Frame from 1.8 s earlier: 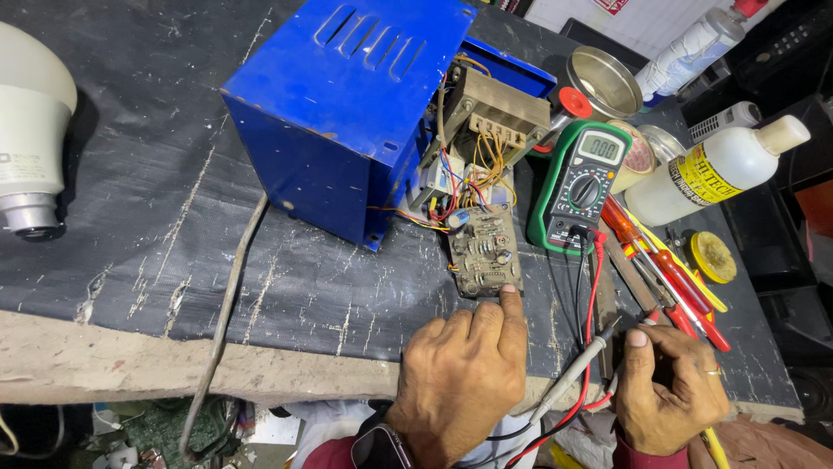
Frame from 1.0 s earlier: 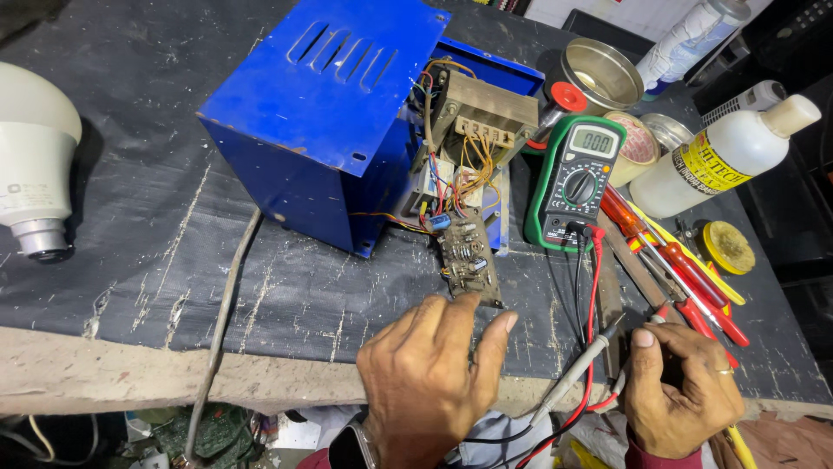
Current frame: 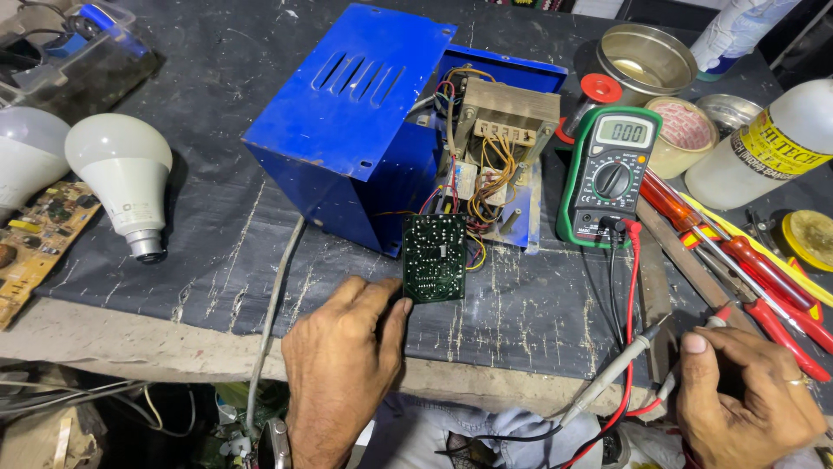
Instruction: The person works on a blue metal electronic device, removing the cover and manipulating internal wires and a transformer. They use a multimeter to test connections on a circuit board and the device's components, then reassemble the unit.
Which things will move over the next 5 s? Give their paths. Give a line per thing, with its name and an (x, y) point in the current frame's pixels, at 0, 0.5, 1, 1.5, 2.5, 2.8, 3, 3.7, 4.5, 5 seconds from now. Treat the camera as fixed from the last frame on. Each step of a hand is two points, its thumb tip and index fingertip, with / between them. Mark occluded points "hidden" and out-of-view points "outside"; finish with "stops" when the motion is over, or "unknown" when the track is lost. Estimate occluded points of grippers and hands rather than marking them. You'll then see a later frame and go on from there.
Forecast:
small green circuit board: (433, 258) (437, 260) (440, 263) (442, 259) (452, 260) stops
left hand: (405, 303)/(398, 281) (411, 306)/(406, 283) (409, 310)/(409, 287) (411, 308)/(409, 282) (513, 49)/outside outside (510, 35)/(491, 3) (507, 135)/(503, 108) (561, 156)/(509, 142) (483, 151)/(477, 161)
right hand: (695, 346)/(706, 341) (693, 346)/(706, 339) (693, 346)/(705, 338) (689, 338)/(700, 338) (557, 135)/(555, 111) (547, 129)/(554, 112) (560, 123)/(565, 107) (531, 165)/(532, 147) (531, 179)/(513, 184) (555, 142)/(554, 134)

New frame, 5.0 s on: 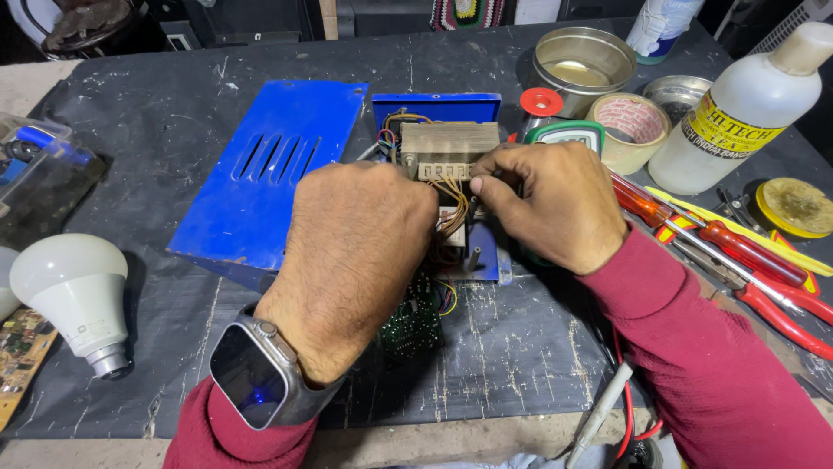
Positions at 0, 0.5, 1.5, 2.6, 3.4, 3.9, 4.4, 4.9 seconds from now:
left hand: (400, 218)/(397, 229) (405, 240)/(402, 247) (413, 225)/(408, 220) (423, 213)/(413, 203) (419, 219)/(411, 207) (414, 190)/(400, 190) (408, 116)/(447, 131) (146, 153)/(255, 135)
right hand: (478, 185)/(478, 175) (458, 211)/(447, 191) (463, 243)/(443, 188) (459, 234)/(439, 192) (453, 236)/(429, 202) (494, 187)/(478, 189) (471, 216)/(455, 218) (450, 220)/(440, 215)

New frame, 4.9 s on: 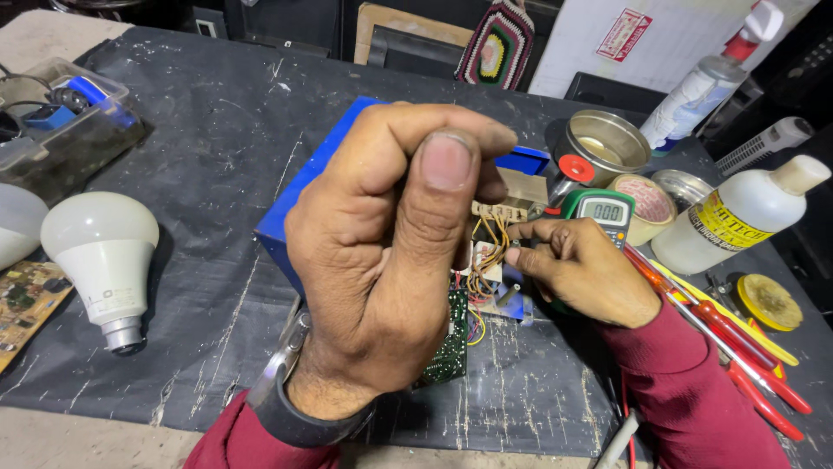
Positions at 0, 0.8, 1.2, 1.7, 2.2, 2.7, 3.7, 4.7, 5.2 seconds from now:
blue vented metal cover: (306, 195) (376, 187) (364, 178) (334, 176) (336, 175) (329, 172) (334, 173) (337, 177) (312, 169)
blue chassis with transformer and wires: (505, 221) (505, 221) (505, 221) (505, 221) (505, 221) (505, 221) (505, 221) (479, 221) (490, 237)
green digital multimeter: (596, 228) (596, 228) (596, 228) (584, 258) (627, 295) (604, 307) (639, 318) (604, 343) (604, 343)
left hand: (444, 159)/(488, 158) (407, 239)/(296, 115) (379, 215)/(273, 78) (371, 184)/(269, 85) (367, 184)/(291, 111) (359, 185)/(270, 100) (362, 190)/(275, 105) (361, 191)/(271, 96) (343, 195)/(166, 63)
right hand: (509, 256)/(495, 250) (537, 211)/(553, 173) (557, 222)/(586, 170) (552, 248)/(614, 183) (574, 289)/(626, 215) (525, 149)/(545, 118) (588, 308)/(669, 222) (511, 160)/(523, 163) (550, 181)/(567, 169)

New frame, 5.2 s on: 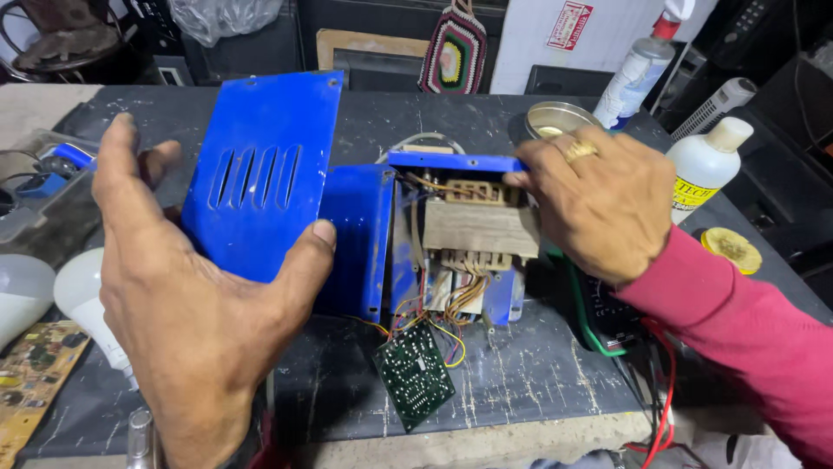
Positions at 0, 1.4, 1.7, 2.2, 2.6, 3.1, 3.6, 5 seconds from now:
blue vented metal cover: (276, 193) (228, 224) (232, 221) (224, 225) (225, 216) (228, 216) (220, 218) (198, 221)
blue chassis with transformer and wires: (466, 237) (438, 262) (442, 261) (449, 269) (438, 263) (446, 250) (454, 239) (441, 232)
left hand: (317, 224)/(110, 126) (277, 260)/(64, 156) (280, 259)/(79, 158) (277, 264)/(77, 171) (277, 266)/(83, 165) (270, 264)/(114, 171) (246, 256)/(156, 205) (338, 174)/(341, 162)
right hand: (512, 175)/(526, 162) (546, 238)/(517, 214) (532, 240)/(515, 216) (476, 260)/(491, 212) (462, 248)/(465, 219) (459, 230)/(464, 207) (468, 193)/(476, 174) (460, 169)/(463, 156)

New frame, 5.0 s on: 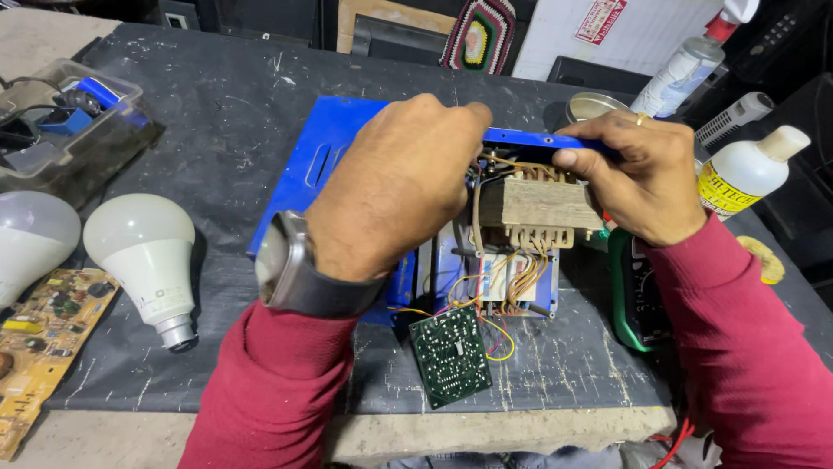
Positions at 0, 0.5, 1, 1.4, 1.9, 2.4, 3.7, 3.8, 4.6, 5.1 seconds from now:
blue vented metal cover: (323, 176) (416, 222) (422, 215) (420, 208) (470, 208) (441, 220) (358, 243) (364, 232) (371, 223) (362, 226)
blue chassis with transformer and wires: (518, 219) (527, 218) (504, 222) (514, 194) (514, 194) (482, 234) (535, 240) stops
left hand: (467, 147)/(472, 135) (474, 232)/(397, 134) (485, 281)/(404, 159) (461, 266)/(399, 158) (471, 276)/(439, 122) (471, 273)/(397, 138) (328, 328)/(228, 234) (346, 319)/(262, 231) (352, 310)/(277, 230) (348, 307)/(281, 235)
right hand: (564, 158)/(564, 146) (526, 168)/(524, 154) (528, 197)/(533, 159) (476, 298)/(470, 274) (488, 260)/(485, 239) (531, 176)/(554, 135) (519, 239)/(523, 229) (456, 292)/(460, 265) (328, 297)/(283, 275) (328, 308)/(303, 294)

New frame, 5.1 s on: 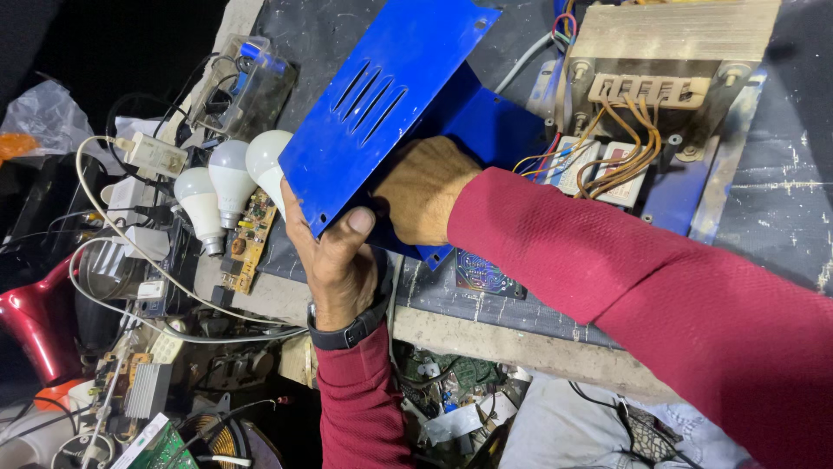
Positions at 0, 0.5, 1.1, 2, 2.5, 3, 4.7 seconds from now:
blue vented metal cover: (404, 124) (382, 124) (352, 151) (301, 158) (310, 154) (298, 29) (274, 103)
blue chassis with transformer and wires: (644, 104) (644, 104) (644, 104) (644, 104) (644, 104) (643, 118) (624, 116)
left hand: (363, 215)/(317, 149) (353, 217)/(308, 166) (337, 209)/(284, 171) (286, 187)/(225, 164) (283, 173)/(226, 148) outside unknown
right hand: (396, 210)/(377, 198) (411, 185)/(396, 174) (430, 218)/(420, 213) (561, 231)/(535, 172) (610, 224)/(587, 194) (625, 190)/(613, 160) (630, 263)/(665, 233)

